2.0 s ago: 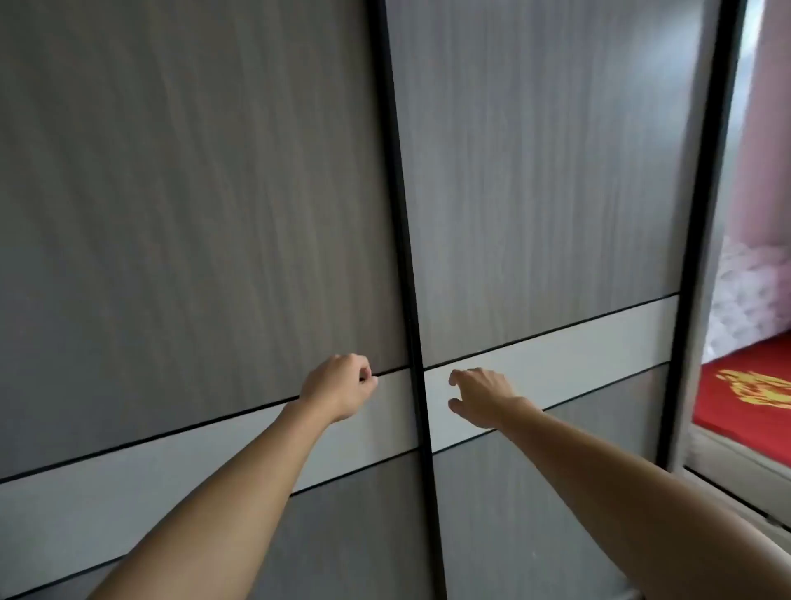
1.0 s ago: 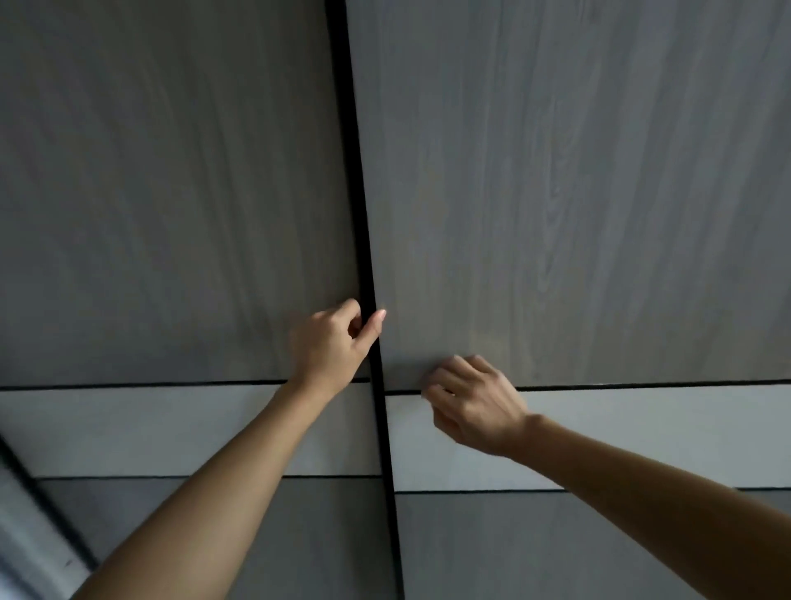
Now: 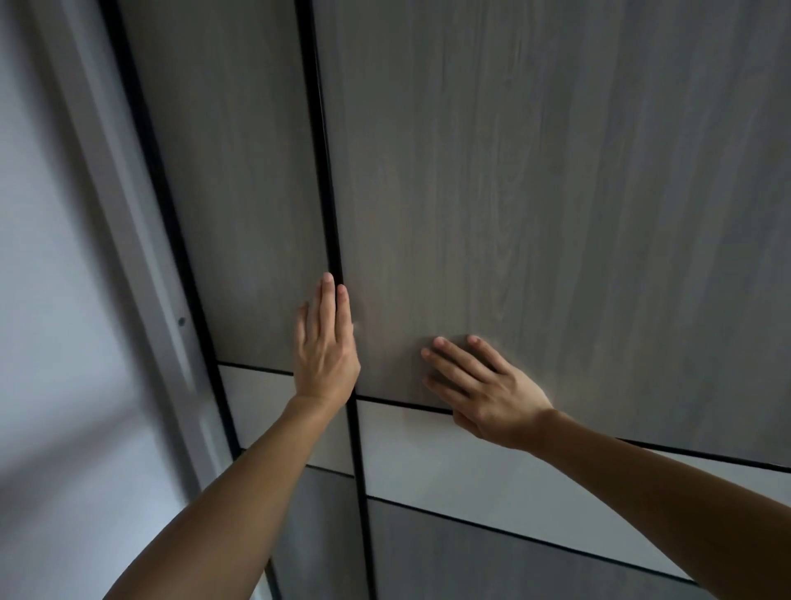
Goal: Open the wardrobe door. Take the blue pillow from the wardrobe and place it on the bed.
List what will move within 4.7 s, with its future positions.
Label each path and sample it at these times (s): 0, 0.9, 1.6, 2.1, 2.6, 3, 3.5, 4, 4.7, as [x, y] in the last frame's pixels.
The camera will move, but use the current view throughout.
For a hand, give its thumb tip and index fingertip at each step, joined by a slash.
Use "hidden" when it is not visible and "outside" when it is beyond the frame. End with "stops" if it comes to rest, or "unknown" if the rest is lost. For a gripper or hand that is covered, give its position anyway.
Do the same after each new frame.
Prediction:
gray sliding wardrobe door: [569, 291] [310, 252] [276, 288] [482, 307] stops
left hand: [348, 325]/[336, 290] [211, 308]/[201, 273] [195, 324]/[189, 322] [522, 471]/[511, 468] outside outside outside outside outside/[789, 568]
right hand: [456, 400]/[433, 370] [300, 380]/[289, 361] [290, 396]/[275, 374] [689, 597]/[683, 578] outside outside outside outside outside

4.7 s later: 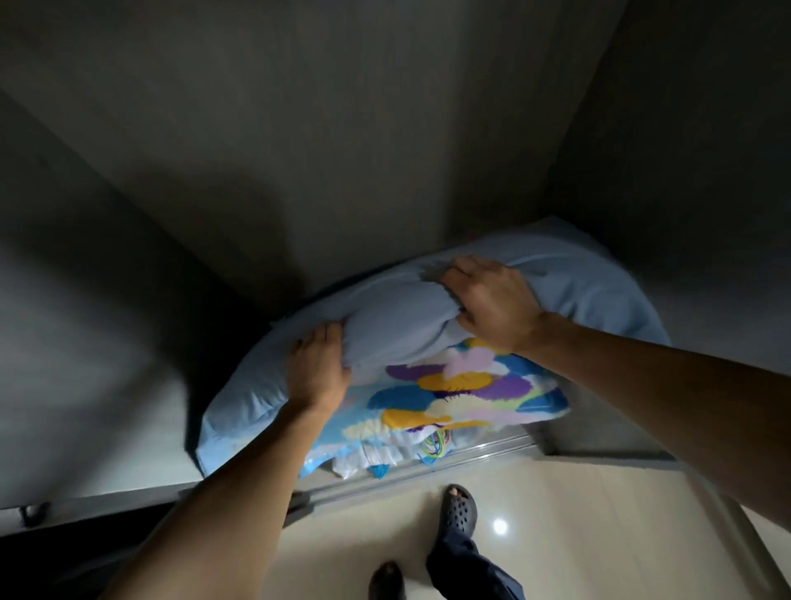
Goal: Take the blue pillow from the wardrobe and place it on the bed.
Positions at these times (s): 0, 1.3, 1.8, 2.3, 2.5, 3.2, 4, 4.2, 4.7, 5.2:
blue pillow: [414, 309] hidden outside outside outside outside outside outside outside outside
left hand: [341, 383]/[334, 350] outside outside outside outside outside outside outside outside outside

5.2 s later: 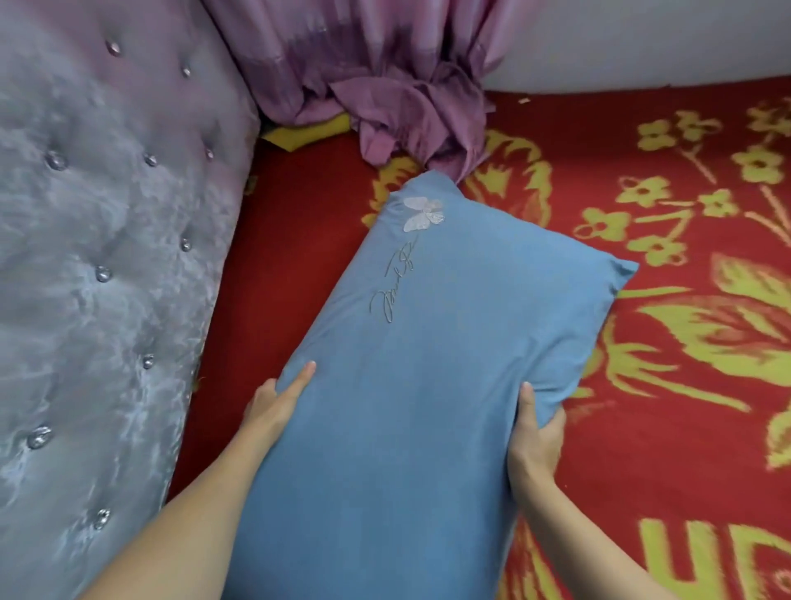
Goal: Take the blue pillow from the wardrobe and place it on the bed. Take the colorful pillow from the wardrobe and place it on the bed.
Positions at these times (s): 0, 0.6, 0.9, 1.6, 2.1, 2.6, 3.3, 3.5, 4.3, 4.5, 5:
blue pillow: [414, 402] [338, 292] [342, 288] [329, 278] [336, 293] stops
left hand: [314, 363]/[296, 387] [221, 238]/[200, 247] [245, 300]/[223, 302] [236, 434]/[219, 443] outside outside unknown
right hand: [527, 387]/[542, 397] [414, 187]/[447, 178] [402, 249]/[432, 232] [427, 442]/[446, 406] [375, 550]/[400, 505] outside unknown

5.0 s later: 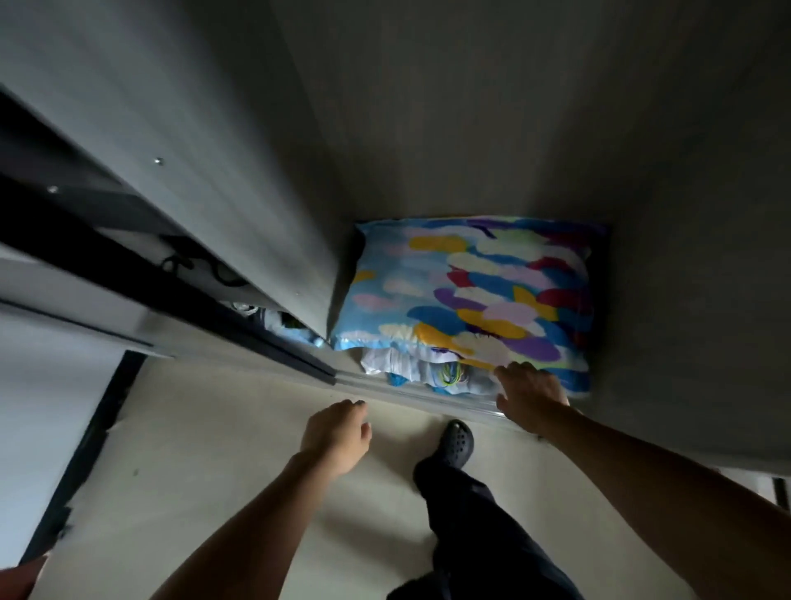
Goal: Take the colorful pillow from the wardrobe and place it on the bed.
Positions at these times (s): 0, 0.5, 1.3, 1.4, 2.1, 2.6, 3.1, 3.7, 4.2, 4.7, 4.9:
colorful patterned pillow: [467, 297] [467, 297] [467, 274] [466, 258] [442, 325] [539, 513] outside outside outside outside outside
left hand: [370, 418]/[363, 416] [398, 345]/[395, 330] [414, 312]/[415, 273] [411, 292]/[412, 262] [338, 327]/[353, 312] [434, 470]/[460, 475] outside outside outside outside outside
right hand: [497, 393]/[497, 373] [471, 356]/[474, 320] [497, 281]/[498, 260] [497, 255]/[499, 238] [491, 349]/[494, 313] outside outside unknown

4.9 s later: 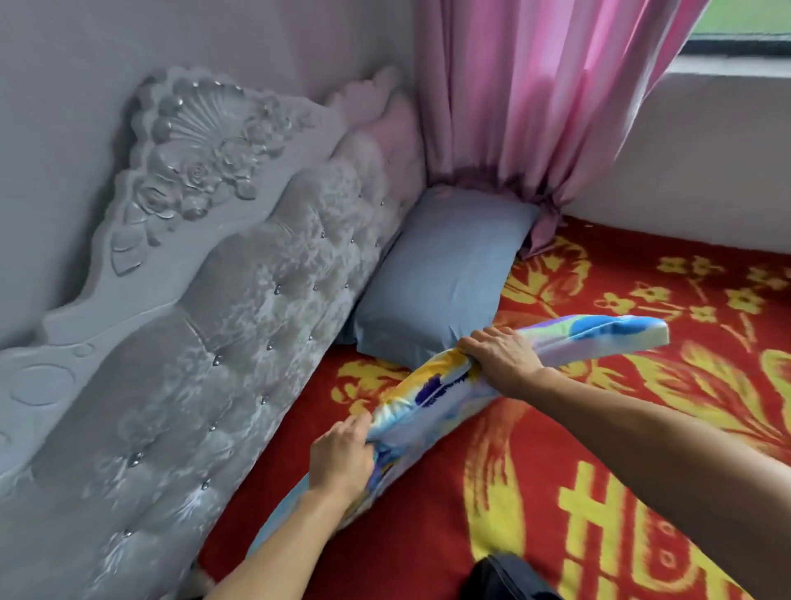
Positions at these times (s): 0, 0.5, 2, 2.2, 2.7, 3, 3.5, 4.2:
colorful patterned pillow: [426, 408] [490, 440] [326, 429] [324, 451] [326, 454] [311, 463] [287, 509] [313, 568]
left hand: [370, 442]/[370, 428] [442, 446]/[430, 444] [256, 430]/[242, 457] [280, 440]/[265, 454] [299, 477]/[271, 463] [294, 508]/[275, 494] [282, 572]/[272, 540] outside
right hand: [475, 362]/[464, 345] [585, 441]/[594, 418] [411, 426]/[446, 417] [419, 434]/[450, 425] [375, 444]/[376, 416] [360, 475]/[363, 444] [335, 574]/[343, 536] outside

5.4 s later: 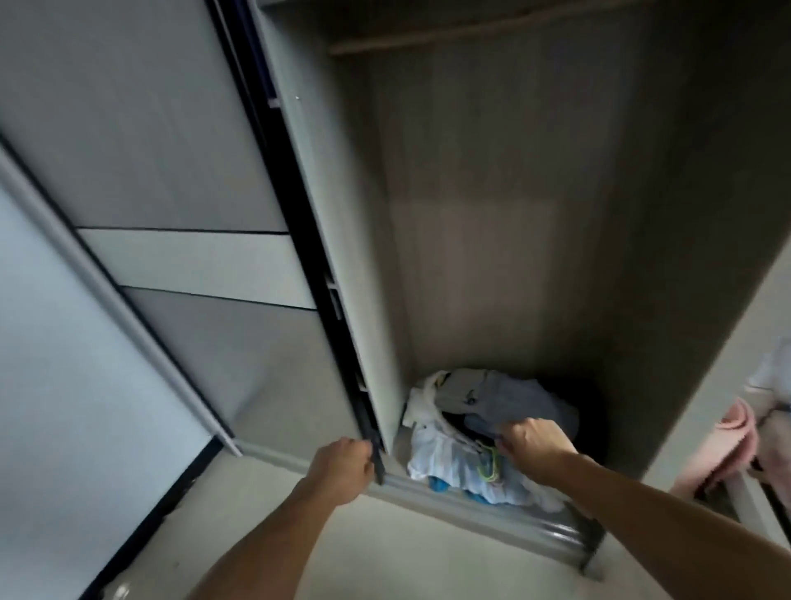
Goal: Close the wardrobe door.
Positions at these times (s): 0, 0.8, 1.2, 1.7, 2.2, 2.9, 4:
gray sliding wardrobe door: [192, 235] [192, 235] [116, 134] [114, 133] [150, 140] [267, 140] [456, 125]
left hand: [369, 461]/[367, 457] [209, 259]/[209, 253] [196, 206]/[188, 178] [206, 209]/[202, 183] [213, 210]/[222, 197] [281, 209]/[297, 199] [455, 208]/[470, 207]
right hand: [497, 440]/[500, 434] [288, 296]/[279, 288] [262, 245]/[247, 223] [251, 178]/[258, 150] [281, 177]/[292, 148] [380, 176]/[403, 149] [611, 233]/[658, 216]

